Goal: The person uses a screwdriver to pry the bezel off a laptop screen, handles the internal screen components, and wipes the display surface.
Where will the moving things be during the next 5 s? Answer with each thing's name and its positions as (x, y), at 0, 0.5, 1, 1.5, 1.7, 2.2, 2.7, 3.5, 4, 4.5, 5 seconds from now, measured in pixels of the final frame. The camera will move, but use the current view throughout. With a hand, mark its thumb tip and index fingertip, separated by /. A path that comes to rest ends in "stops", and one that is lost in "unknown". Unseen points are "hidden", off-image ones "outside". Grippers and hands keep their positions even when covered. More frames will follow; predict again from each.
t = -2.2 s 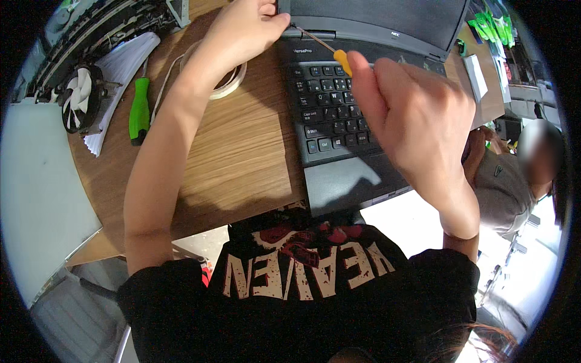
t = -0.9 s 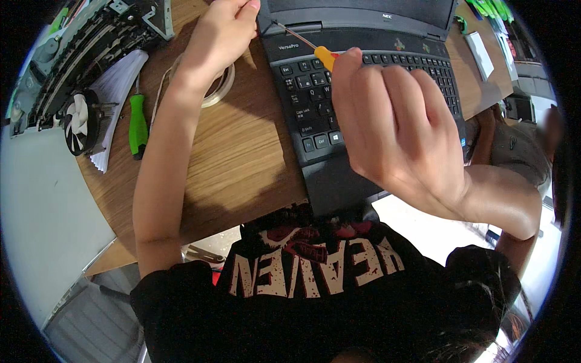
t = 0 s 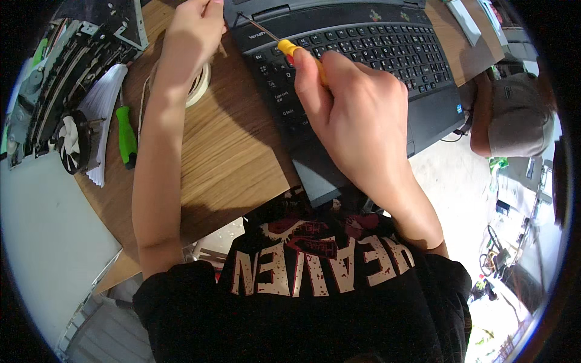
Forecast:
yellow and red screwdriver: (286, 46) (293, 31) (266, 22) (268, 40) (267, 33) (373, 48) (417, 63) (431, 77) (464, 105) (465, 114) (462, 112)
tiny black screw: hidden hidden hidden hidden hidden hidden hidden hidden (382, 92) (396, 105) (394, 105)
left hand: (219, 2)/(223, 16) (145, 11)/outside outside outside outside/(221, 4) (181, 60)/(181, 47) (204, 82)/(193, 67) (216, 59)/(214, 46) (378, 92)/(379, 82) (393, 103)/(383, 89) (390, 103)/(379, 88)
right hand: (291, 64)/(331, 92) (307, 42)/(338, 60) (294, 54)/(274, 33) (313, 76)/(283, 43) (292, 63)/(280, 30) (394, 84)/(403, 36) (445, 81)/(433, 62) (465, 93)/(444, 74) (489, 101)/(482, 93) (488, 111)/(483, 104) (484, 109)/(479, 102)

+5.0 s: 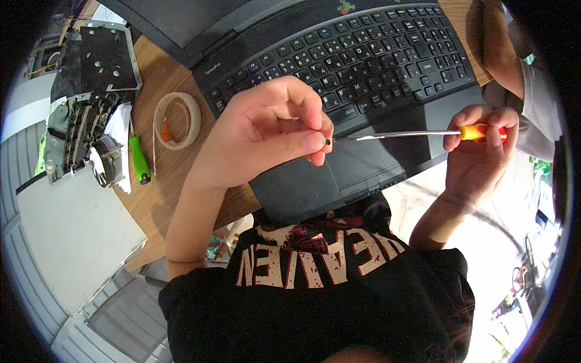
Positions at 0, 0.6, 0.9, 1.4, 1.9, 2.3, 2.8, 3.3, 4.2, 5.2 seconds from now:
yellow and red screwdriver: (464, 132) (450, 136) (442, 136) (452, 125) (453, 128) (451, 132) (452, 139) (450, 138) (495, 47) (478, 25)
tiny black screw: (328, 142) (320, 142) (325, 141) (327, 138) (321, 138) (320, 147) (321, 147) (322, 140) outside outside
left hand: (322, 139)/(306, 123) (308, 142)/(306, 108) (317, 143)/(319, 122) (316, 144)/(319, 132) (310, 140)/(313, 131) (310, 146)/(299, 131) (309, 148)/(293, 131) (311, 139)/(297, 123) (158, 47)/(101, 52) (185, 45)/(146, 47)
right hand: (498, 129)/(491, 118) (479, 143)/(477, 126) (449, 150)/(450, 139) (452, 141)/(460, 123) (451, 143)/(459, 125) (452, 144)/(459, 132) (453, 150)/(458, 146) (449, 150)/(454, 142) (492, 50)/(499, 50) (474, 25)/(482, 28)

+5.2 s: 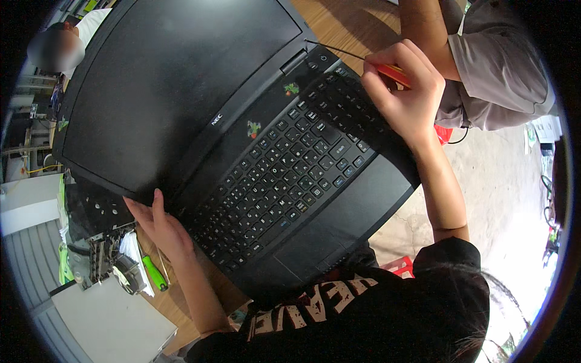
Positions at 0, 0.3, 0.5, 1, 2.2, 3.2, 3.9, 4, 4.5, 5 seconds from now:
yellow and red screwdriver: (375, 65) (374, 66) (375, 65) (375, 60) (375, 50) (364, 46) stops
left hand: (156, 193)/(129, 193) (156, 193)/(131, 192) (157, 194)/(129, 191) (156, 194)/(130, 192) (217, 143)/(203, 115) (329, 45)/(335, 32) (334, 48)/(337, 37) (332, 49)/(334, 36) (330, 57)/(337, 38) (333, 52)/(339, 41)
right hand: (371, 68)/(380, 65) (370, 67)/(379, 65) (373, 66)/(380, 63) (376, 63)/(381, 59) (382, 59)/(389, 56) (398, 53)/(410, 50) (390, 52)/(414, 62) (390, 57)/(413, 61) (386, 75)/(395, 64) (403, 67)/(406, 53)

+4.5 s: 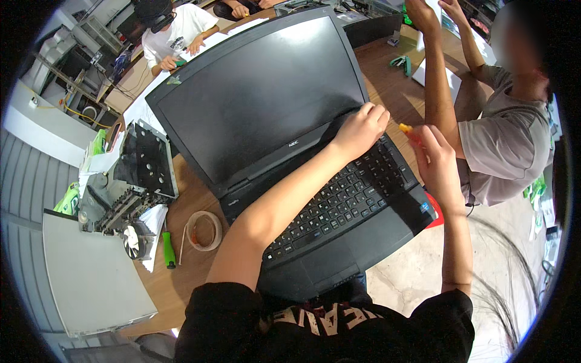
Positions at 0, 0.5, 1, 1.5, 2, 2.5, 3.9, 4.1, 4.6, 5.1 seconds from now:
yellow and red screwdriver: (403, 128) (404, 125) (405, 127) (408, 130) (399, 119) (401, 128) (458, 234) (455, 233) (398, 217) (397, 220)
black NEC laptop: (300, 159) (300, 159) (300, 159) (300, 159) (309, 167) (309, 167) (359, 203) (332, 201) (305, 172) (309, 171)
left hand: (378, 127)/(386, 114) (381, 124)/(387, 116) (389, 122)/(388, 117) (288, 15)/outside (243, 58)/(234, 53) (247, 58)/(236, 50) (341, 243)/(343, 219) (347, 188)/(330, 160) (254, 45)/(232, 36) (367, 83)/(358, 62)
right hand: (411, 144)/(419, 137) (422, 139)/(426, 130) (419, 137)/(431, 142) (417, 142)/(419, 131) (413, 130)/(415, 124) (405, 131)/(415, 134) (460, 236)/(454, 234) (459, 235)/(447, 234) (384, 219)/(394, 209) (386, 220)/(396, 215)

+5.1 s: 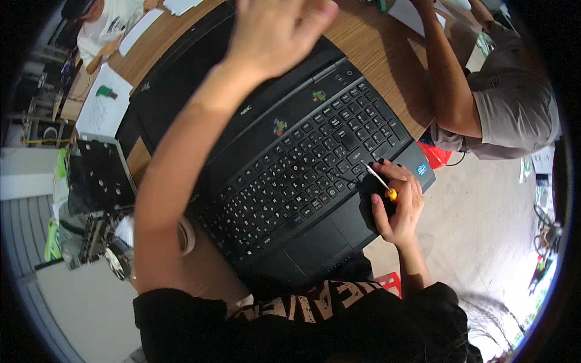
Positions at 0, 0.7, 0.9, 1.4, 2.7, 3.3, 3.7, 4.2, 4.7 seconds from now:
yellow and red screwdriver: (390, 192) (386, 199) (385, 197) (391, 196) (417, 199) (419, 198) (420, 195) stops
black NEC laptop: (272, 136) (266, 145) (266, 138) (273, 140) (296, 160) (279, 148) (269, 146) (263, 147) (257, 150)
left hand: (333, 17)/outside (382, 55)/(379, 8) (352, 5)/outside (303, 15)/outside (365, 60)/(348, 7) (271, 37)/(223, 2) (138, 115)/(139, 111) (76, 155)/(80, 146) (101, 254)/(80, 241)
right hand: (377, 192)/(389, 187) (371, 203)/(386, 198) (373, 199)/(387, 194) (376, 196)/(387, 191) (383, 196)/(402, 186) (387, 195)/(406, 189) (391, 191)/(407, 187) (392, 190)/(408, 186) (397, 190)/(408, 182)

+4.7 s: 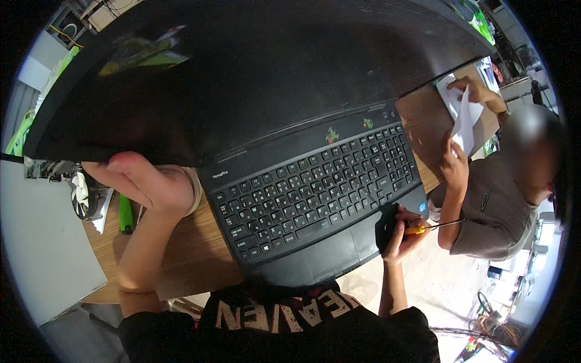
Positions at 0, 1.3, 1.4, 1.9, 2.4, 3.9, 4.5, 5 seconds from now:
yellow and red screwdriver: (421, 229) (416, 229) (418, 230) (417, 231) (416, 231) (412, 222) (434, 227) (437, 195)
black NEC laptop: (290, 145) (302, 143) (304, 145) (301, 145) (304, 147) (321, 159) (347, 200) (361, 171)
left hand: (111, 154)/(79, 127) (176, 59)/(174, 63) (180, 57)/(177, 63) (172, 59)/(161, 69) (175, 59)/(169, 69) (165, 168)/(146, 146) (217, 290)/(196, 211) (84, 245)/(72, 155)
right hand: (402, 222)/(411, 218) (397, 220)/(408, 221) (398, 220)/(408, 222) (397, 222)/(409, 223) (396, 222)/(409, 224) (400, 216)/(407, 216) (424, 216)/(428, 220) (423, 189)/(430, 192)

